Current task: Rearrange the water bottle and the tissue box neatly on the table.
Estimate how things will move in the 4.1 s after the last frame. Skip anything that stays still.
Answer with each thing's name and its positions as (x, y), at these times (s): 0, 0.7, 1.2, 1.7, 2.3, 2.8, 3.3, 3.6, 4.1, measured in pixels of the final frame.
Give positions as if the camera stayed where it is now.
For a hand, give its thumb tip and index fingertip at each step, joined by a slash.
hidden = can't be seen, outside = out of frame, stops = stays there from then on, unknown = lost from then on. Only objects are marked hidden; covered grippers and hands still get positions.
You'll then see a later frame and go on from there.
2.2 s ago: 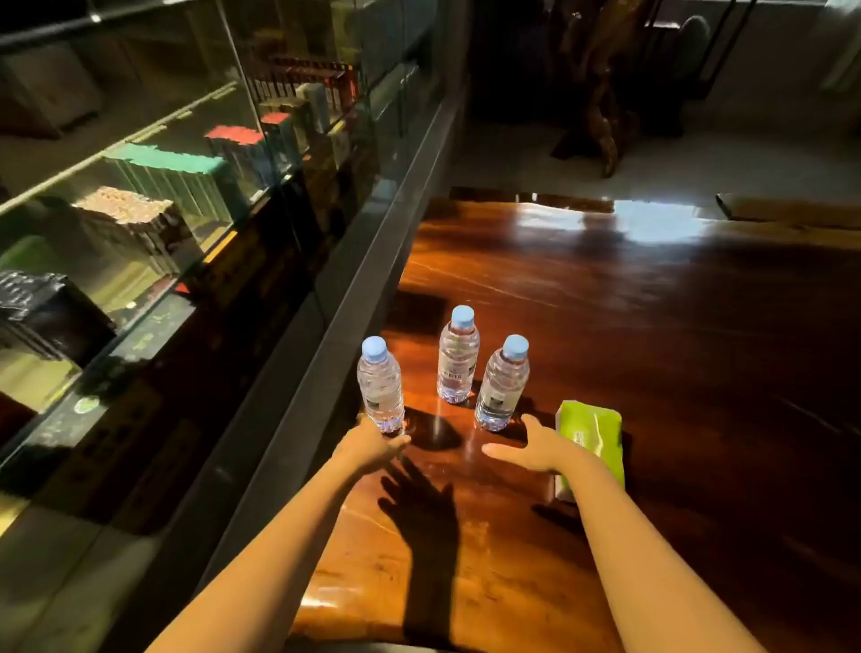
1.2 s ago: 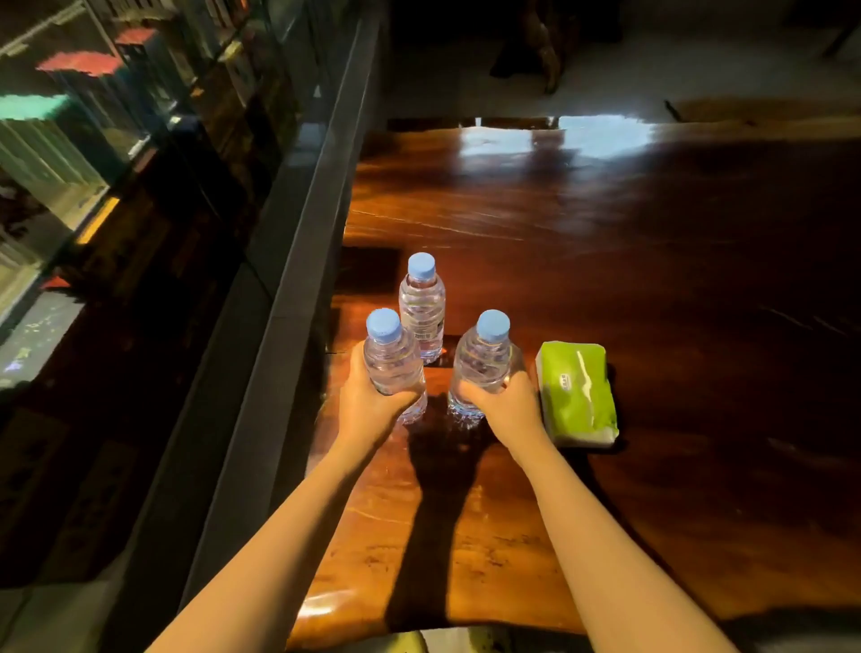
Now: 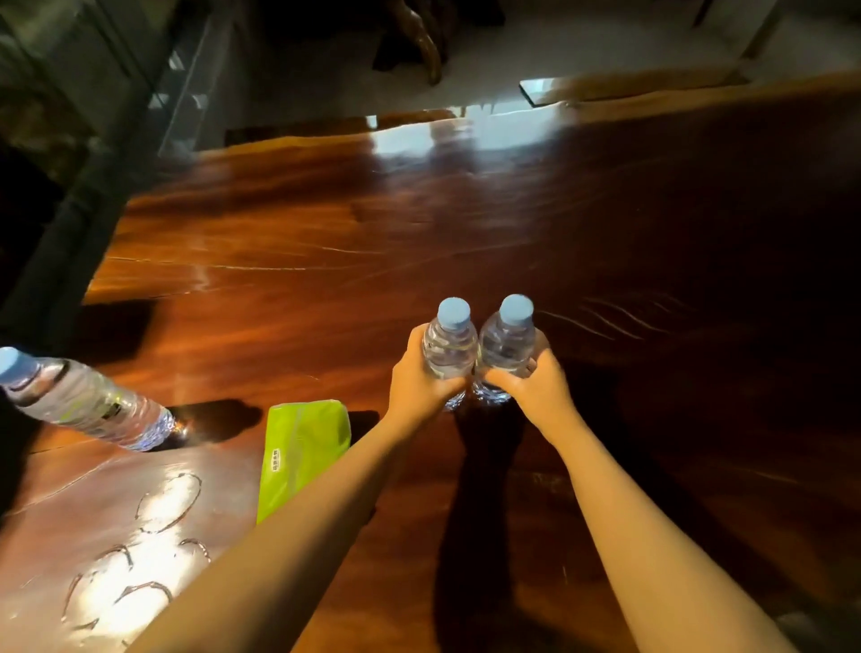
clear water bottle with blue cap: (89, 401) (89, 401) (89, 401) (91, 397) (200, 426) (432, 430) (449, 430) stops
green tissue pack: (304, 455) (304, 455) (304, 455) (286, 465) (342, 445) (509, 441) (525, 451) (527, 475) (527, 475)
left hand: (478, 376)/(447, 329) (455, 371)/(417, 310) (171, 485)/(132, 435) (118, 421)/(63, 374) (215, 452)/(192, 404) (462, 462)/(427, 408) (481, 471)/(447, 401) (381, 462)/(370, 400) (21, 484)/outside
right hand: (481, 378)/(506, 333) (470, 378)/(533, 345) (265, 452)/(352, 410) (271, 470)/(330, 413) (362, 471)/(394, 399) (503, 457)/(537, 392) (495, 463)/(537, 402) (519, 426)/(541, 404) (70, 411)/(125, 292)

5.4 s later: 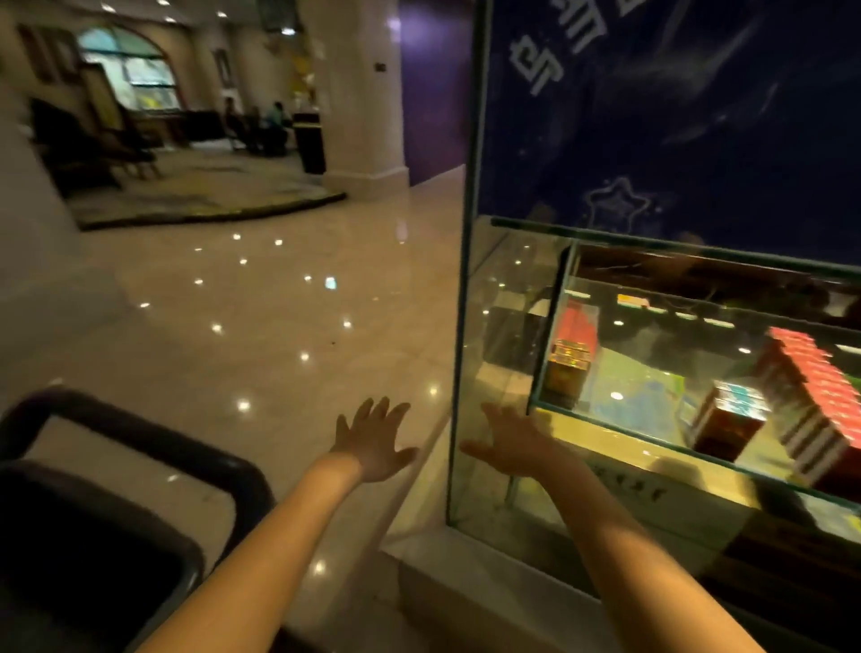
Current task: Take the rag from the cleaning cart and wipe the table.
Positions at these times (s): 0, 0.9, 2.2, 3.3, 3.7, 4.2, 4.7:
dark gray rag: hidden outside outside outside outside (387, 422) (752, 520)
left hand: (419, 445)/(406, 397) outside outside outside outside (365, 412)/(366, 398) (729, 498)/(727, 483)
right hand: (455, 440)/(481, 400) (5, 600)/(28, 511) outside outside (29, 509)/(18, 491) (407, 418)/(401, 398) (785, 544)/(783, 513)

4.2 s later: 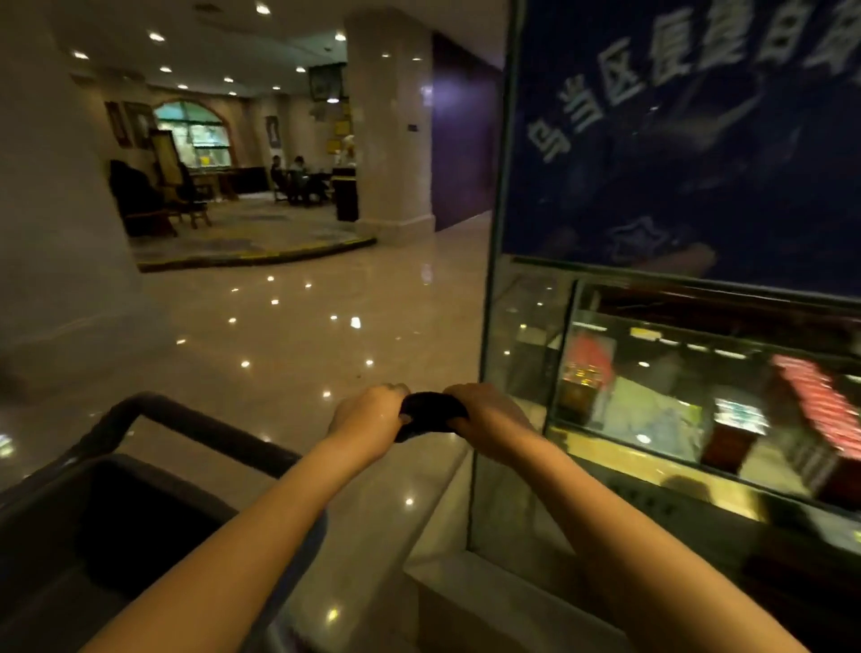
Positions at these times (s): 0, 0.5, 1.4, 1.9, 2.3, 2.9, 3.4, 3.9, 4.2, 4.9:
dark gray rag: (429, 413) (742, 506) outside hidden outside outside outside outside outside hidden
left hand: (409, 410)/(409, 400) (722, 490)/(722, 478) outside unknown
right hand: (444, 416)/(438, 401) (772, 528)/(772, 503) unknown

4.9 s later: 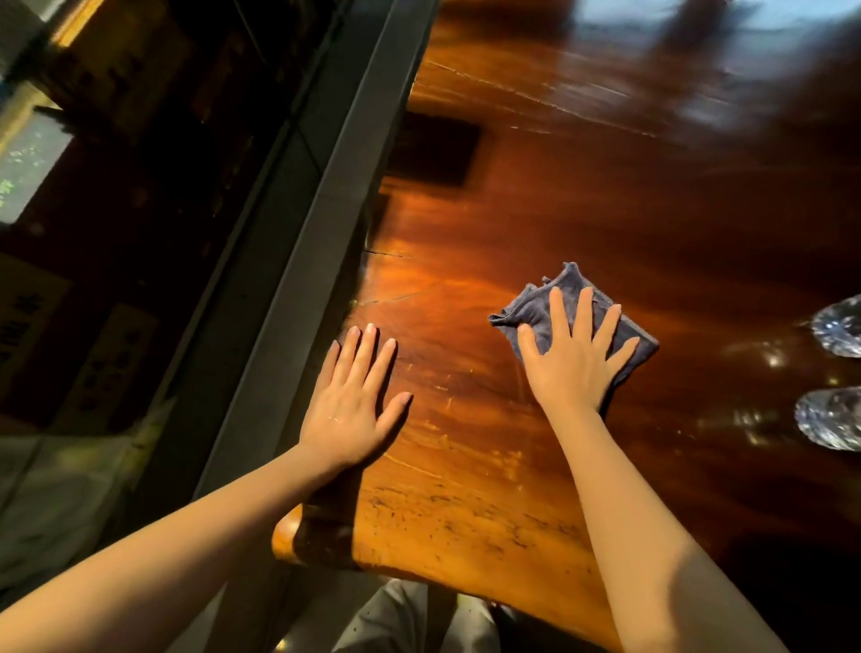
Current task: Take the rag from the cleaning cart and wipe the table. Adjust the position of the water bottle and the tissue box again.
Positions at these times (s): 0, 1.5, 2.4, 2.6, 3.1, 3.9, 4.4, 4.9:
dark gray rag: (576, 330) (538, 281) (478, 356) (456, 345) (429, 399) (441, 458) (425, 487) (425, 487)
left hand: (405, 389)/(389, 336) (395, 383)/(381, 336) (389, 381)/(377, 336) (387, 379)/(368, 335) (366, 457)/(341, 408) (349, 458)/(355, 428) (499, 392)/(492, 377) outside/(859, 304)
right hand: (524, 327)/(560, 290) (494, 283)/(517, 245) (420, 358)/(460, 321) (392, 354)/(427, 313) (367, 428)/(388, 372) (379, 515)/(389, 446) (566, 416)/(584, 410) outside

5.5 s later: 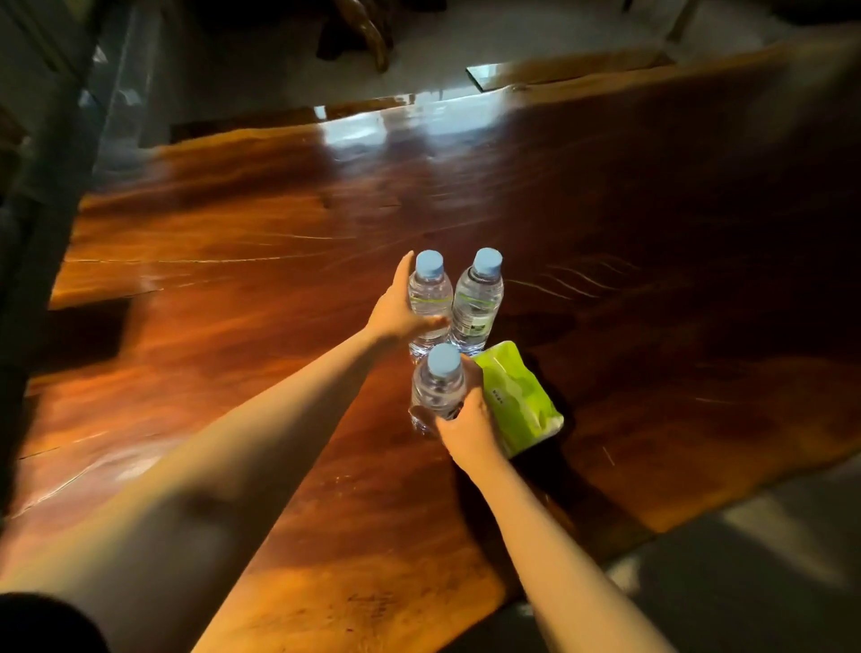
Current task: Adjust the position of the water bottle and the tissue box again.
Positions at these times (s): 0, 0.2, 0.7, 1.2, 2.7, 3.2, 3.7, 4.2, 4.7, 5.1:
clear water bottle with blue cap: (429, 302) (427, 304) (279, 366) (39, 449) outside stops
clear water bottle with blue cap: (439, 388) (439, 389) (349, 372) (132, 427) (30, 467) stops
clear water bottle with blue cap: (476, 302) (476, 302) (476, 302) (476, 302) (476, 302) (476, 302) (476, 302) (477, 300) (367, 336) (191, 403)
green tissue pack: (517, 397) (517, 397) (517, 397) (517, 397) (517, 397) (517, 397) (509, 394) (502, 391) (435, 381) (298, 408)
left hand: (451, 323)/(415, 256) (446, 320)/(426, 278) (288, 381)/(265, 322) (49, 467)/(4, 402) (18, 566)/(17, 555) (276, 438)/(274, 376) (457, 361)/(434, 289) (499, 323)/(474, 282) (391, 354)/(364, 312) (219, 422)/(185, 379)
right hand: (418, 411)/(454, 372) (427, 411)/(456, 380) (312, 400)/(346, 353) (87, 475)/(108, 403) (97, 485)/(142, 440) (334, 409)/(372, 386) (462, 399)/(513, 345) (507, 385)/(519, 344) (416, 407)/(438, 335) (295, 444)/(281, 375)

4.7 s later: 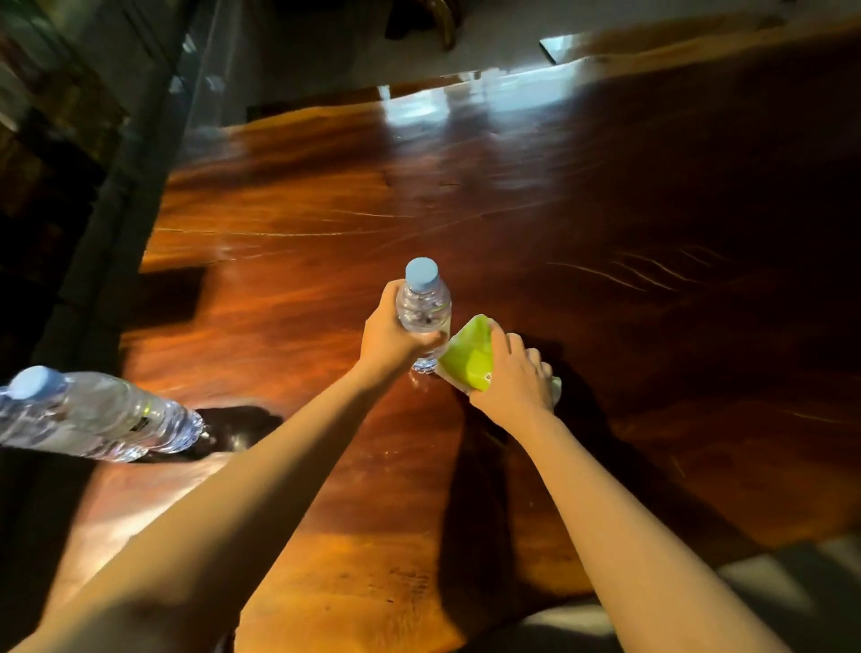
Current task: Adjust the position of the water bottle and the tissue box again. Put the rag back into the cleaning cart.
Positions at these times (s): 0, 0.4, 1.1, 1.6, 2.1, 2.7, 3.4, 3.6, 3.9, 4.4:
clear water bottle with blue cap: (424, 314) (259, 365) (204, 387) (206, 389) (206, 389) (206, 389) (206, 389) (206, 389) hidden hidden
green tissue pack: (490, 366) (350, 381) (325, 394) (267, 418) (267, 418) (267, 418) (267, 418) hidden hidden hidden
dark gray rag: (211, 601) (211, 601) (211, 601) (211, 601) (218, 560) (191, 522) outside outside outside hidden
left hand: (447, 334)/(422, 289) (279, 386)/(251, 343) (219, 408)/(197, 364) (127, 549)/(133, 497) (153, 619)/(166, 542) (111, 569)/(123, 546) outside outside outside unknown
right hand: (468, 391)/(496, 318) (347, 415)/(338, 347) (325, 425)/(305, 353) (202, 553)/(217, 474) (155, 629)/(176, 536) (161, 551)/(158, 516) outside outside outside unknown

